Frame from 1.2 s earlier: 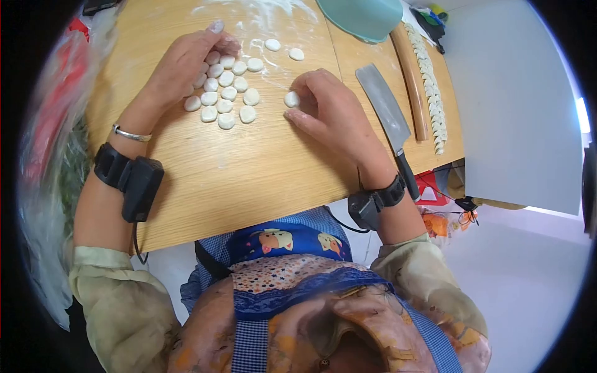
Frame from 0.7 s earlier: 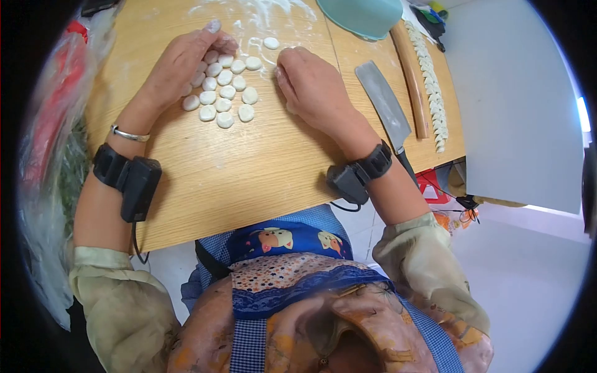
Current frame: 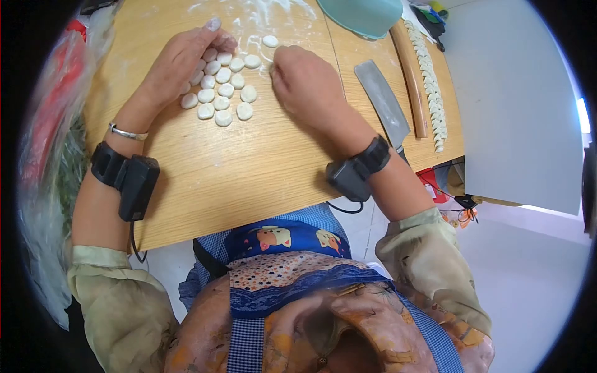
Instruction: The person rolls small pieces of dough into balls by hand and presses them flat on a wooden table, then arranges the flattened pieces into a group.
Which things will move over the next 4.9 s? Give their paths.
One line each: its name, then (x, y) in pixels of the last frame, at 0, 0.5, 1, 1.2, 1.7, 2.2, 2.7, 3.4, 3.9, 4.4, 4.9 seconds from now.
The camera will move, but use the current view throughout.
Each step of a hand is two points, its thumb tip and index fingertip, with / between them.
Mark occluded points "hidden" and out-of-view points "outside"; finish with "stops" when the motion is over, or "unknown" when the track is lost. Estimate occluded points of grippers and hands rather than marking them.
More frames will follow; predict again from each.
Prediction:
small white dough piece: (248, 93) (248, 93) (248, 95) (277, 104) (287, 92) (296, 81) (304, 71) stops
small white dough piece: (244, 111) (244, 111) (244, 111) (244, 111) (244, 111) (244, 111) (244, 111) (249, 114) (284, 135) hidden hidden
right hand: (272, 69)/(281, 69) (282, 112)/(289, 114) (252, 97)/(263, 90) (277, 108)/(287, 102) (268, 98)/(277, 92) (260, 75)/(263, 74) (262, 80)/(270, 79) (257, 123)/(263, 111) (264, 101)/(275, 98) (252, 106)/(261, 104) (268, 143)/(274, 143)

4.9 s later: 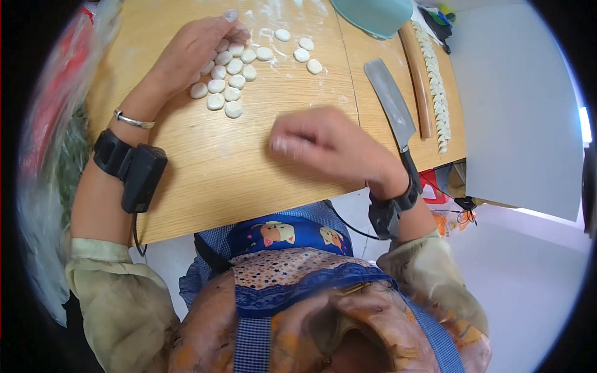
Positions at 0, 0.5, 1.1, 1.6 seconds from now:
small white dough piece: (264, 54) (261, 55) (287, 113) (285, 121)
right hand: (280, 135)/(285, 136) (263, 62)/(263, 54) (289, 122)/(295, 114) (270, 93)/(283, 91)

